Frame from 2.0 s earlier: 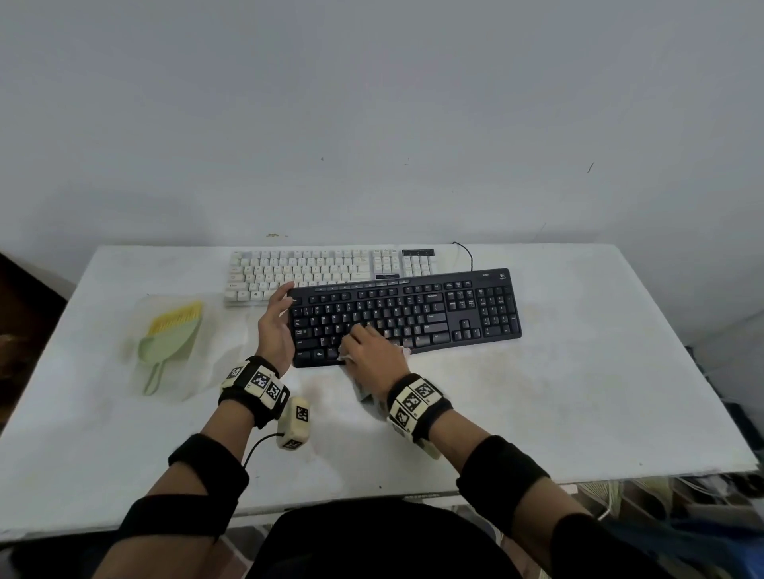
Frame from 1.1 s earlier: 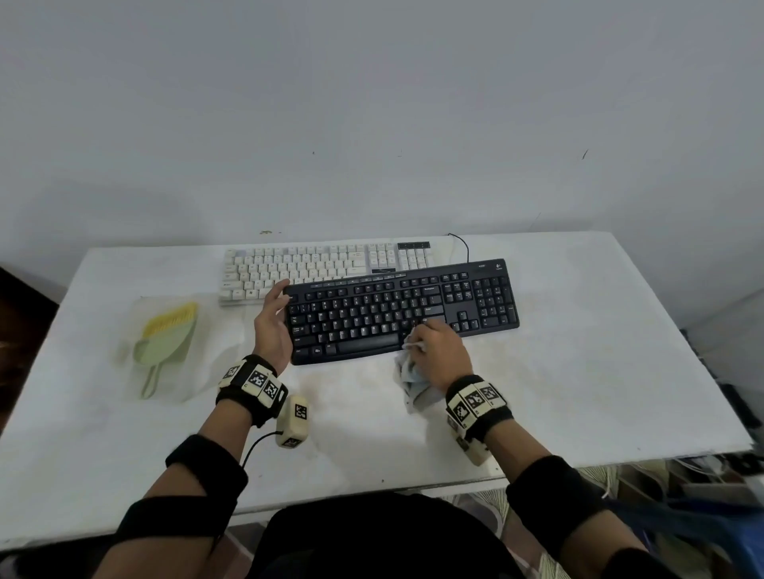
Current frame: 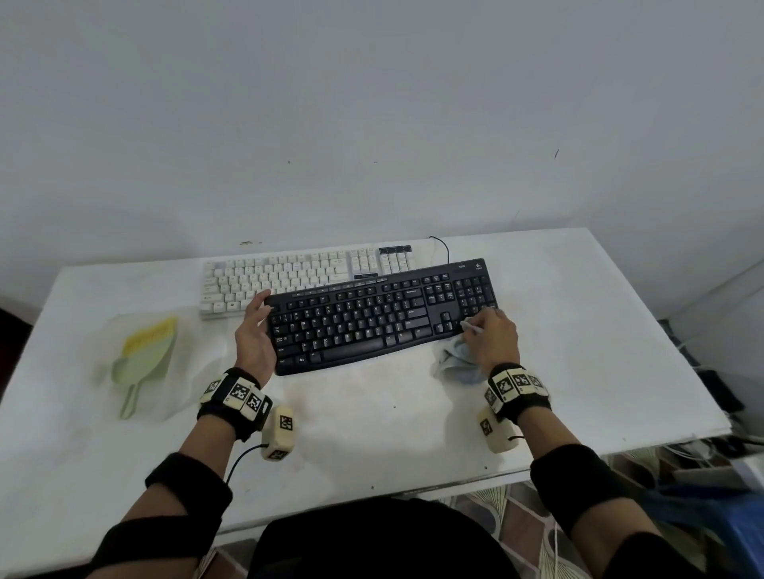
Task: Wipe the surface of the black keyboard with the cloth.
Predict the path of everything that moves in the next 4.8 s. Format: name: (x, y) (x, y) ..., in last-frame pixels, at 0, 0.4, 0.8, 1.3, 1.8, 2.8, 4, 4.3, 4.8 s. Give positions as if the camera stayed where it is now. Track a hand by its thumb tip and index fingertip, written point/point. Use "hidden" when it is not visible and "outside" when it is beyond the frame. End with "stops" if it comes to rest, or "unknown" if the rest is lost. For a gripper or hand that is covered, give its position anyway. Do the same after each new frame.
light grey-blue cloth: (458, 358) (477, 349) (489, 307) (488, 308) (483, 323) (472, 329) (466, 309) (480, 322) (479, 341)
left hand: (272, 310)/(273, 294) (274, 307)/(274, 292) (272, 308)/(273, 292) (269, 309)/(273, 294) (271, 309)/(272, 293) (273, 309)/(274, 293) (276, 294)/(277, 285) (277, 287)/(278, 279) (263, 288)/(270, 289)
right hand: (467, 329)/(471, 329) (489, 323)/(493, 325) (492, 275)/(493, 279) (484, 276)/(486, 278) (486, 293)/(488, 300) (476, 303)/(477, 308) (471, 294)/(460, 295) (480, 295)/(477, 296) (476, 324)/(475, 324)

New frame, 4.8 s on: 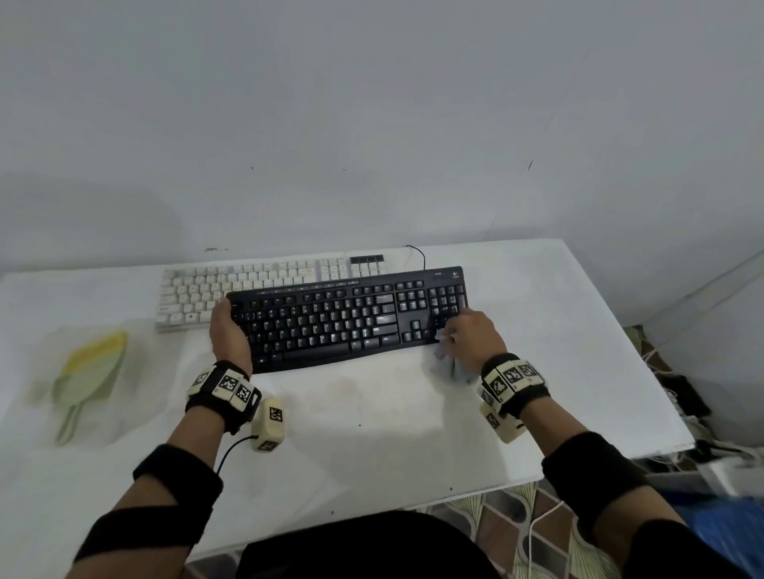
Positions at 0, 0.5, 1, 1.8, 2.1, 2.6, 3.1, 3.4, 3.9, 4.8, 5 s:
light grey-blue cloth: (449, 356) (433, 334) (431, 334) (428, 327) (433, 314) (429, 311) (424, 325) (420, 330) (417, 320) (417, 328) (410, 329)
left hand: (223, 299)/(233, 299) (228, 309)/(238, 298) (225, 306)/(234, 289) (227, 300)/(235, 291) (226, 301)/(237, 292) (236, 316)/(236, 292) (234, 320)/(234, 294) stops
right hand: (446, 338)/(445, 337) (436, 330)/(430, 322) (437, 327)/(432, 319) (438, 311)/(433, 303) (441, 296)/(434, 288) (435, 287)/(431, 286) (434, 297)/(431, 292) (432, 309)/(430, 312) (420, 297)/(422, 301) (426, 307)/(421, 296) (417, 309)/(413, 301)

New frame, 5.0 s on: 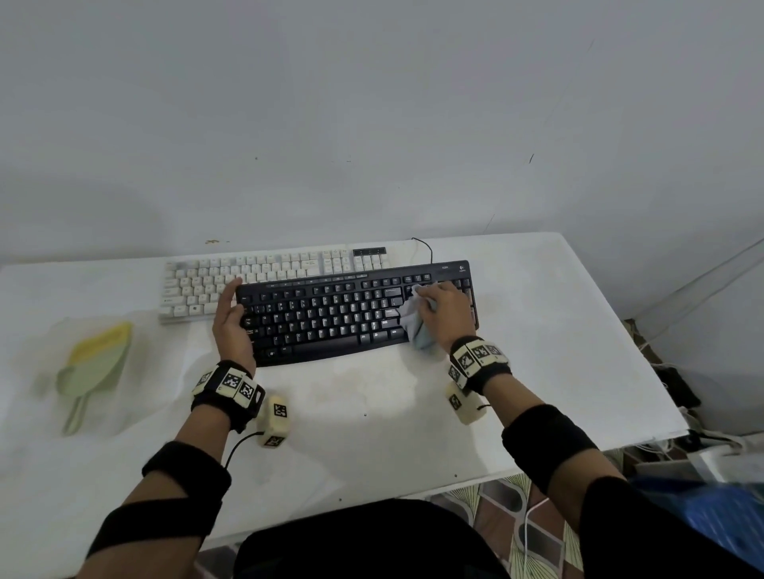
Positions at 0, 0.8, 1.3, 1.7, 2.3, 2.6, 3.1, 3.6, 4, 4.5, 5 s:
light grey-blue cloth: (414, 320) (415, 332) (419, 352) (409, 337) (417, 347) (403, 310) (398, 306) (390, 304) (389, 319) (378, 320) (376, 319)
left hand: (242, 314)/(243, 283) (244, 281)/(245, 285) (242, 278)/(247, 287) (243, 281)/(256, 297) (239, 280)/(251, 295) (241, 279)/(250, 291) (241, 281)/(245, 303) (239, 280)/(249, 301) (240, 280)/(252, 292) stops
right hand: (421, 301)/(417, 292) (431, 313)/(422, 297) (425, 322)/(424, 315) (411, 321)/(410, 319) (415, 323)/(413, 315) (401, 292)/(408, 300) (407, 292)/(404, 282) (400, 282)/(398, 272) (400, 300)/(396, 290) (384, 306)/(383, 295) (382, 307)/(380, 295)

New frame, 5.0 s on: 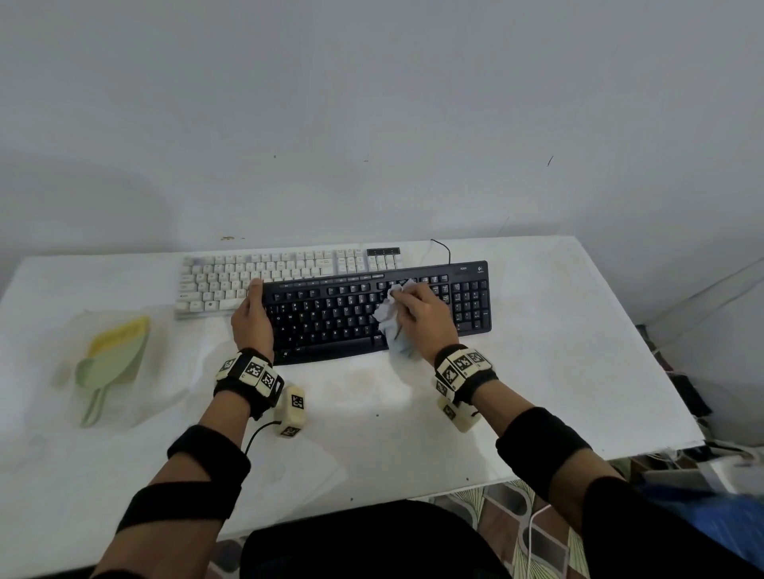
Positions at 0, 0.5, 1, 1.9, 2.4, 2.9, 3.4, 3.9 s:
light grey-blue cloth: (390, 320) (391, 311) (389, 312) (374, 353) (374, 354) (372, 346) (361, 329) (361, 321)
left hand: (258, 280)/(268, 291) (257, 278)/(259, 303) (257, 279)/(261, 307) (256, 278)/(260, 306) (256, 280)/(272, 293) (254, 277)/(266, 300) (255, 279)/(275, 295) (256, 279)/(278, 299)
right hand: (397, 309)/(394, 297) (399, 298)/(397, 287) (399, 301)/(396, 287) (377, 338)/(372, 327) (377, 338)/(375, 336) (377, 333)/(373, 324) (362, 314)/(367, 315) (367, 309)/(361, 305)

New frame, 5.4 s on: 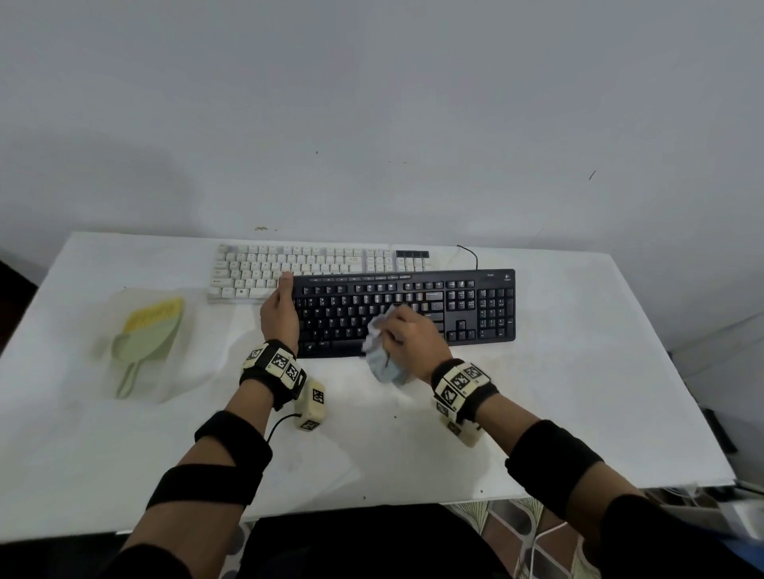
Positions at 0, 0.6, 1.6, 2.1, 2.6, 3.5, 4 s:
light grey-blue cloth: (381, 350) (377, 319) (364, 342) (358, 349) (357, 353) (352, 320) (357, 310)
left hand: (291, 273)/(306, 286) (293, 272)/(304, 284) (286, 273)/(302, 295) (286, 293)/(296, 275) stops
right hand: (383, 331)/(377, 322) (381, 308)/(377, 297) (367, 329)/(364, 324) (362, 333)/(359, 325) (363, 338)/(358, 329) (348, 313)/(356, 299) (353, 299)/(351, 289)

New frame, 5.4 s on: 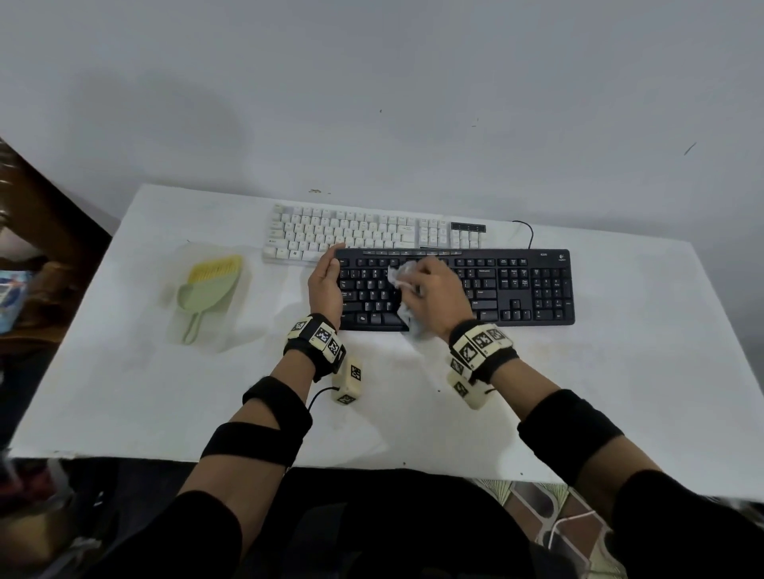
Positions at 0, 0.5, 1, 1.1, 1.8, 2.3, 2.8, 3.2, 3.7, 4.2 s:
light grey-blue cloth: (405, 298) (396, 314) (392, 318) (391, 295) (391, 290) (381, 290) (377, 299) (369, 322) (358, 317) (385, 320)
left hand: (338, 264)/(345, 246) (337, 265)/(347, 247) (337, 266)/(348, 248) (337, 265)/(347, 247) (335, 266)/(345, 249) (334, 269)/(342, 253) (334, 272)/(343, 252) (334, 272)/(344, 252) (316, 258)/(347, 254) (320, 255)/(351, 254)
right hand: (403, 288)/(402, 278) (395, 311)/(391, 300) (388, 316)/(384, 302) (388, 286)/(386, 273) (386, 278)/(385, 268) (373, 268)/(372, 260) (371, 288)/(368, 276) (362, 311)/(360, 302) (355, 316)/(346, 306) (347, 336)/(342, 325)

